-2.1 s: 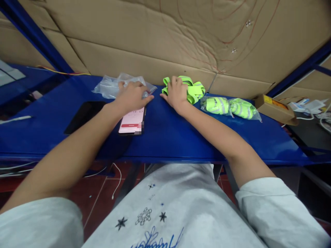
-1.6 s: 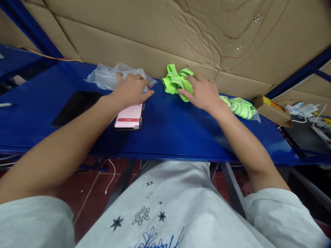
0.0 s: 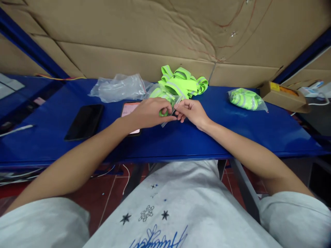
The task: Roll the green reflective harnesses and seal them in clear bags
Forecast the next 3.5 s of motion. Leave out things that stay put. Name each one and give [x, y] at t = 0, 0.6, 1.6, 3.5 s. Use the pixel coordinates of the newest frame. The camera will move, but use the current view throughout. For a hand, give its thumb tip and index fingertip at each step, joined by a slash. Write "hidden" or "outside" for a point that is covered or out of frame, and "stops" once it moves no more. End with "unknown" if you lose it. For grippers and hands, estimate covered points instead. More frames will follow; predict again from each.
green reflective harness: [165, 96] [162, 99] [164, 101] [165, 110]
clear zip bag: [165, 101] [162, 104] [165, 103] [170, 113]
left hand: [175, 118]/[169, 116] [169, 114]/[168, 115] [166, 118]/[170, 85] [169, 110]/[171, 95]
right hand: [168, 104]/[177, 110] [164, 110]/[173, 116] [175, 102]/[178, 107] unknown

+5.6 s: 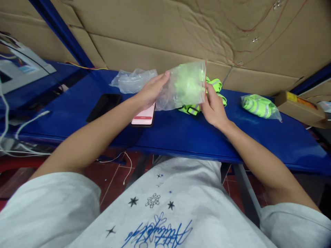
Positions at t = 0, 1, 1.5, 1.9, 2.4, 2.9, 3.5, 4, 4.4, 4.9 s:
green reflective harness: [194, 100] [214, 99] stops
clear zip bag: [182, 86] [148, 65] [150, 67] [134, 72] stops
green reflective harness: [259, 106] [259, 106] [254, 99] [201, 79] [178, 84] [171, 85] [181, 95] [182, 95] [184, 95] [185, 97]
clear zip bag: [261, 107] [261, 107] [255, 99] [198, 74] [178, 80] [167, 77] [182, 100] [185, 100] [185, 100] [181, 100]
left hand: [169, 71]/[174, 82] [160, 63]/[158, 72] [161, 79]/[159, 72] [183, 105]/[186, 97] [167, 71]/[163, 75] [168, 69]/[161, 72] [190, 116]/[182, 114] [188, 113]/[185, 110] [188, 112]/[182, 107] [185, 105]/[182, 102]

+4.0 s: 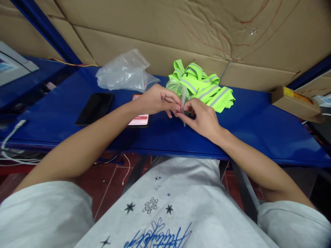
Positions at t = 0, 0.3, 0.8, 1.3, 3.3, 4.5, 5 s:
green reflective harness: [178, 94] [180, 93] [181, 96] [180, 95] [201, 87] hidden hidden
clear zip bag: [180, 100] [181, 100] [176, 101] [160, 111] [248, 91] [239, 97] [239, 97]
left hand: [185, 112]/[181, 109] [185, 111]/[178, 106] [182, 104]/[178, 101] [184, 97]/[171, 96] [185, 103]/[184, 105] [186, 102]/[184, 105] [187, 104]/[189, 102]
right hand: [178, 115]/[185, 112] [183, 109]/[186, 115] [183, 102]/[189, 111] [191, 98]/[193, 104] [266, 87]/[276, 79] unknown

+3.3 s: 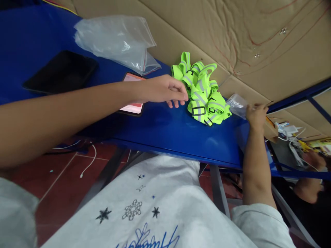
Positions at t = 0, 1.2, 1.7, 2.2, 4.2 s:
green reflective harness: [208, 91] hidden hidden [203, 113] [188, 144]
clear zip bag: [238, 106] [247, 112] stops
left hand: [188, 103]/[185, 104] [190, 101]/[185, 103] [193, 104]/[193, 102] [192, 104]/[203, 81] [191, 104]/[185, 109]

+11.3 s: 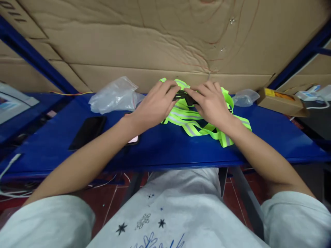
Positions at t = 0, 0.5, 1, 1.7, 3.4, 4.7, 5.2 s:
green reflective harness: [199, 121] [199, 122] [199, 121] [200, 123] [190, 122] [189, 125] [187, 125]
left hand: [176, 100]/[183, 91] [177, 110]/[182, 96] [174, 111]/[181, 96] [182, 120]/[185, 91] [162, 106]/[185, 118] [191, 129]/[178, 115] [186, 115]/[183, 101]
right hand: [196, 99]/[184, 90] [190, 98]/[180, 92] [192, 103]/[183, 96] [188, 109]/[179, 96] [200, 92]/[181, 107] [187, 109]/[174, 110] [189, 98]/[181, 97]

